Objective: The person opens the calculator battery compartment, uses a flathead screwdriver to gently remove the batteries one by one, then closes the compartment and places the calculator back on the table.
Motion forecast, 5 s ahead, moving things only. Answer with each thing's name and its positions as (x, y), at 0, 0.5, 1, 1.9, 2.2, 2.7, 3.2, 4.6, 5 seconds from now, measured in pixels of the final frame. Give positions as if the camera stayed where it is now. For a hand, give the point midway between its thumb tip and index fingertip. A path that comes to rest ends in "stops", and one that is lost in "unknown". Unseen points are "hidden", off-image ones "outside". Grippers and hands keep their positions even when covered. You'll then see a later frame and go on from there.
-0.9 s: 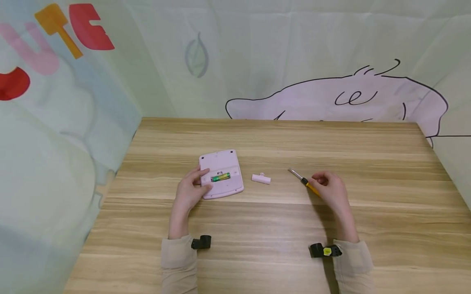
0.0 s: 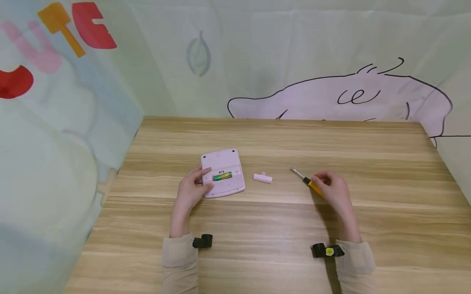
right hand: (305, 177) (305, 175) (294, 173) (277, 174) (273, 174) (267, 173) (260, 173) (237, 177) (232, 177)

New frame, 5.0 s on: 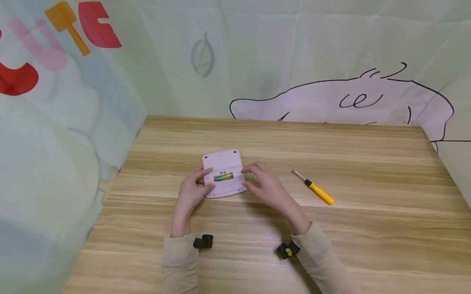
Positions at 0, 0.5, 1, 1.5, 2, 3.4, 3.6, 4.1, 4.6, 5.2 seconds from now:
right hand: (234, 178) (230, 177) (224, 176) (220, 176) (216, 177) (215, 177) (216, 177) (216, 177) (218, 177) (222, 176)

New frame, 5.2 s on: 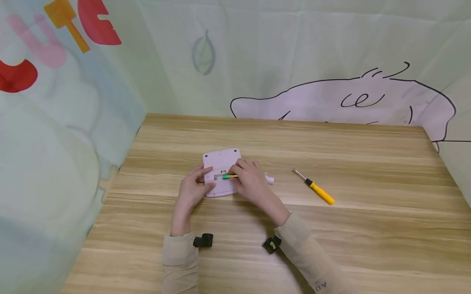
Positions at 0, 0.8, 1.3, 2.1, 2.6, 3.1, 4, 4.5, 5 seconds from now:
green and gold battery: (231, 176) (238, 178) (245, 181) (253, 186) (256, 188) (259, 189) stops
right hand: (223, 176) (228, 179) (235, 182) (242, 186) (246, 189) (249, 190) stops

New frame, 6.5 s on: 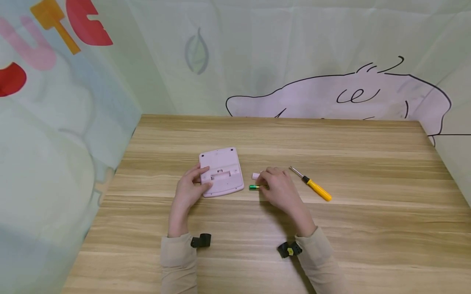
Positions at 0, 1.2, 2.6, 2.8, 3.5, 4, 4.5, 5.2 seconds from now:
right hand: (250, 185) (254, 178) stops

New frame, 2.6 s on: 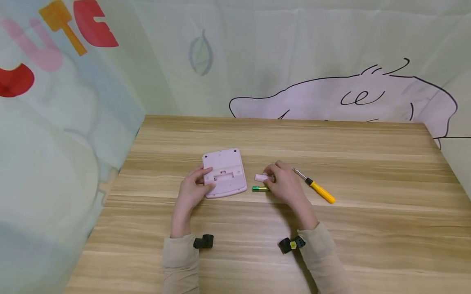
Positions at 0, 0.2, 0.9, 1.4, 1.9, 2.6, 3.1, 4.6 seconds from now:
pale pink battery cover: (263, 178) (263, 178) (262, 178) (263, 178) (262, 178) (262, 179) (262, 177) (243, 177)
right hand: (256, 177) (255, 177) (255, 177) (256, 177) (255, 177) (254, 177) (255, 175) (237, 173)

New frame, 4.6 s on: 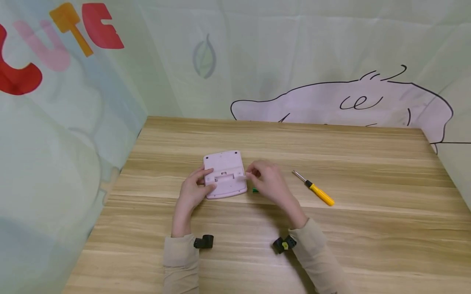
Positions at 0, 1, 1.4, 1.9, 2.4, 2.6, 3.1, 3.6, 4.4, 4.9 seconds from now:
pale pink battery cover: (244, 177) (228, 178) (224, 178) stops
right hand: (238, 174) (222, 173) (217, 174) stops

